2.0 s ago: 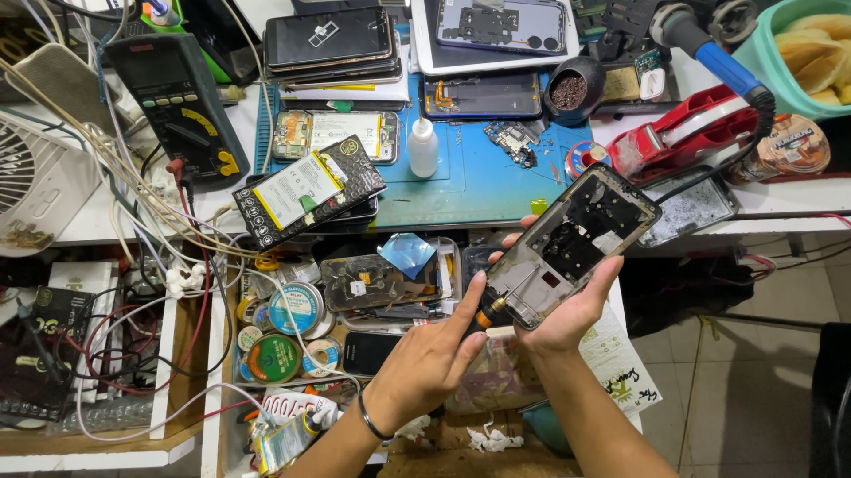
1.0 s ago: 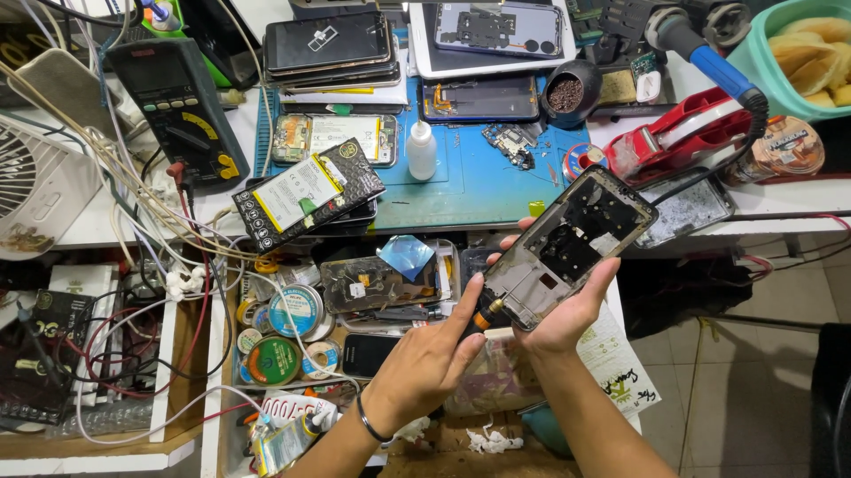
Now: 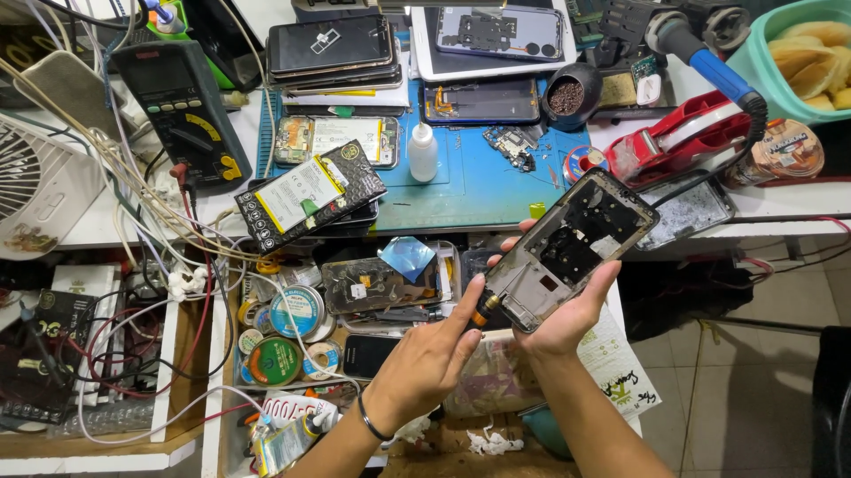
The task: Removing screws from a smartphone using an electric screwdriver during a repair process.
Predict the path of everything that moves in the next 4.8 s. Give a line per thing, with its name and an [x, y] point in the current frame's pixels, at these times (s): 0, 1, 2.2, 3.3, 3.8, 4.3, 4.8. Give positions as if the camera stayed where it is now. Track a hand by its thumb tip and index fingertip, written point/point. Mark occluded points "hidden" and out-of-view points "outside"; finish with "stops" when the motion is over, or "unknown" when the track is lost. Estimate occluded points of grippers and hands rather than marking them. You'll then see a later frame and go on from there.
opened smartphone frame: [569, 250] [569, 249] [570, 250] [552, 250] [532, 258] [507, 267] [528, 257]
black and orange electric screwdriver: [477, 319] [475, 318] [472, 316] [460, 305] [453, 300] [441, 294] [451, 300]
left hand: [477, 336]/[478, 279] [473, 334]/[477, 279] [469, 331]/[477, 278] [462, 323]/[455, 263] [453, 319]/[445, 258] [443, 311]/[431, 250] [452, 318]/[443, 257]
right hand: [616, 264]/[534, 225] [616, 263]/[531, 226] [617, 265]/[526, 230] [597, 259]/[508, 234] [574, 263]/[486, 243] [548, 270]/[467, 252] [572, 258]/[484, 243]

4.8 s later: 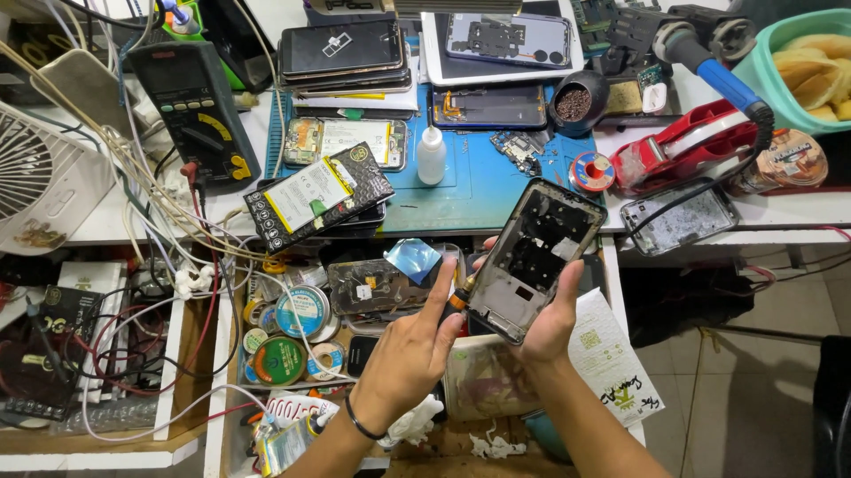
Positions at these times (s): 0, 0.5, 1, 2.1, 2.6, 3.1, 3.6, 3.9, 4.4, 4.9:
opened smartphone frame: [535, 260] [573, 248] [544, 258] [554, 253] [561, 252] [556, 255] [552, 254] [553, 252] [558, 250] [559, 250]
left hand: [458, 319]/[450, 259] [468, 330]/[465, 268] [460, 323]/[454, 263] stops
right hand: [579, 262]/[491, 246] [622, 256]/[543, 221] [592, 260]/[502, 243] [601, 252]/[524, 228] [607, 256]/[529, 228] [602, 259]/[524, 231] [601, 254]/[510, 237] [597, 253]/[530, 223] [603, 251]/[534, 223] [606, 250]/[539, 220]

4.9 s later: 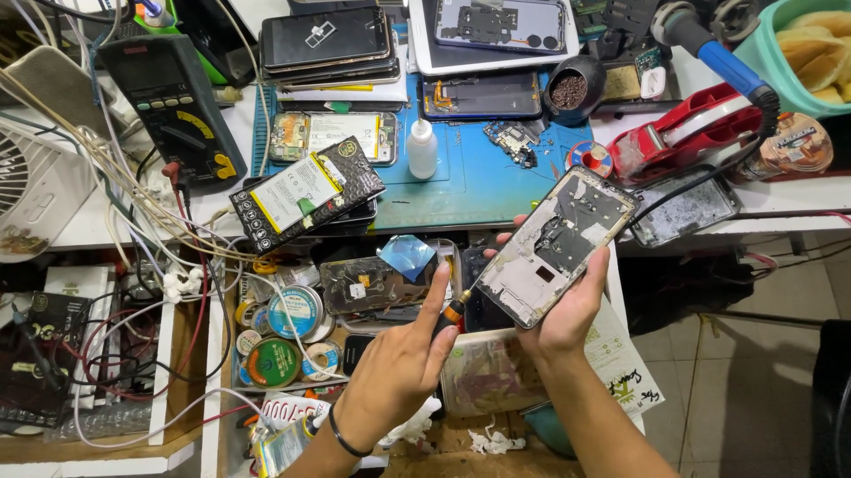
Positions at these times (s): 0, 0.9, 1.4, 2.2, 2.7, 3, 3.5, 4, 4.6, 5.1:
opened smartphone frame: [555, 247] [549, 252] [541, 254] [517, 264] [522, 259] [525, 258] [526, 258] [543, 249] [534, 253] [527, 258]
black and orange electric screwdriver: [451, 315] [448, 312] [447, 311] [436, 301] [461, 325] [466, 331] [464, 330] [468, 349] [460, 330] [445, 311]
left hand: [453, 334]/[443, 267] [449, 334]/[440, 268] [448, 331]/[438, 265] [440, 321]/[427, 259] [465, 345]/[451, 274] [469, 352]/[460, 284] [468, 350]/[458, 282] [468, 370]/[470, 297] [455, 349]/[445, 279] [444, 337]/[426, 276]
right hand: [603, 247]/[534, 216] [595, 251]/[524, 222] [589, 252]/[516, 225] [562, 256]/[490, 234] [570, 255]/[492, 232] [571, 254]/[490, 234] [571, 257]/[495, 229] [590, 249]/[511, 220] [582, 255]/[505, 223] [573, 259]/[493, 232]

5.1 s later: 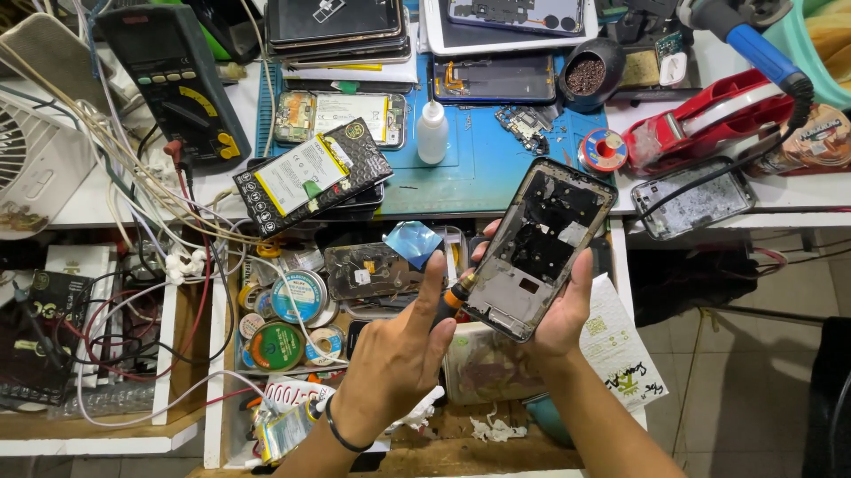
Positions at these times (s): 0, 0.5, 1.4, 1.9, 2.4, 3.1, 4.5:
opened smartphone frame: [539, 248] [581, 235] [599, 236] [596, 236] [593, 236] [586, 237] [565, 239]
black and orange electric screwdriver: [452, 300] [452, 312] [448, 318] [447, 319] [449, 318] [443, 316] [448, 306]
left hand: [450, 326]/[433, 264] [450, 336]/[442, 262] [444, 344]/[438, 271] [443, 344]/[439, 271] [444, 343]/[440, 272] [440, 343]/[436, 270] [447, 332]/[440, 267]
right hand: [587, 250]/[504, 221] [629, 247]/[563, 198] [645, 253]/[581, 199] [644, 253]/[573, 201] [640, 249]/[570, 201] [637, 247]/[566, 202] [613, 245]/[543, 208]

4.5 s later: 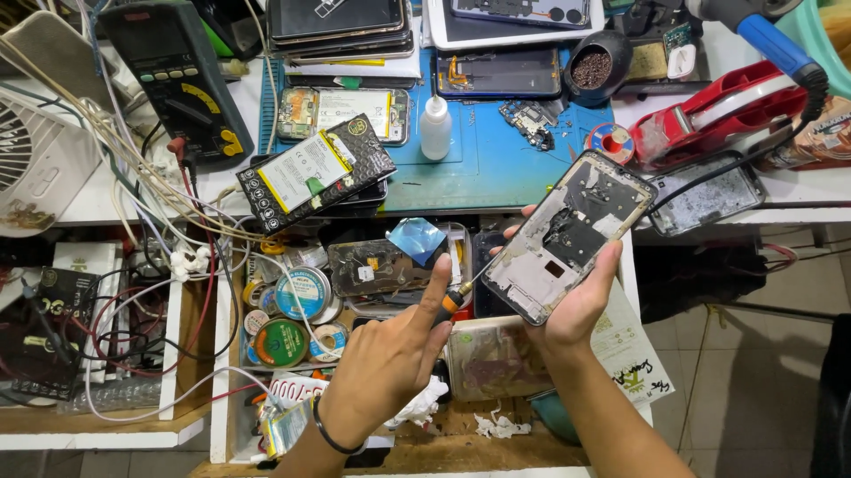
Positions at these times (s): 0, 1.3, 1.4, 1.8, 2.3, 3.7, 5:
right hand: [617, 242]/[546, 205] [607, 247]/[528, 214] [607, 248]/[528, 213] [607, 249]/[526, 216] [602, 248]/[518, 218] [604, 246]/[526, 212] [605, 247]/[526, 212]

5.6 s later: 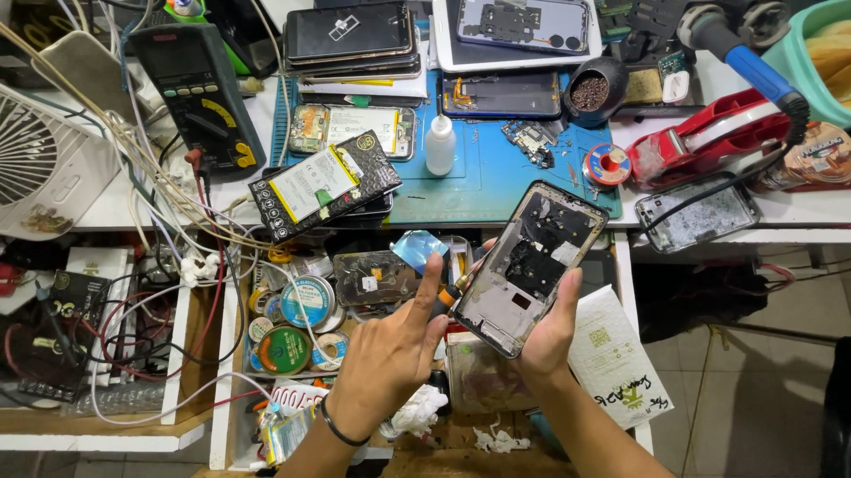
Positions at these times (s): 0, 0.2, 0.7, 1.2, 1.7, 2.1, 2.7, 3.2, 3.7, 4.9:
opened smartphone frame: [529, 268] [521, 273] [508, 280] [513, 279] [510, 278] [509, 279] [507, 279] [495, 286] [491, 287] [511, 272]
black and orange electric screwdriver: [445, 297] [442, 295] [436, 291] [438, 291] [438, 299] [438, 299] [433, 295] [435, 299] [432, 298] [439, 281]
left hand: [443, 322]/[434, 260] [441, 318]/[430, 259] [436, 313]/[422, 254] [437, 314]/[421, 254] [437, 321]/[423, 256] [436, 321]/[424, 256] [431, 321]/[411, 254] [435, 322]/[419, 257] [433, 319]/[415, 256] [438, 309]/[417, 233]
right hand: [577, 270]/[497, 241] [567, 275]/[487, 248] [556, 282]/[462, 260] [559, 279]/[472, 260] [553, 279]/[473, 255] [553, 279]/[469, 258] [554, 278]/[468, 261] [541, 280]/[453, 268] [538, 280]/[446, 266] [559, 267]/[472, 254]

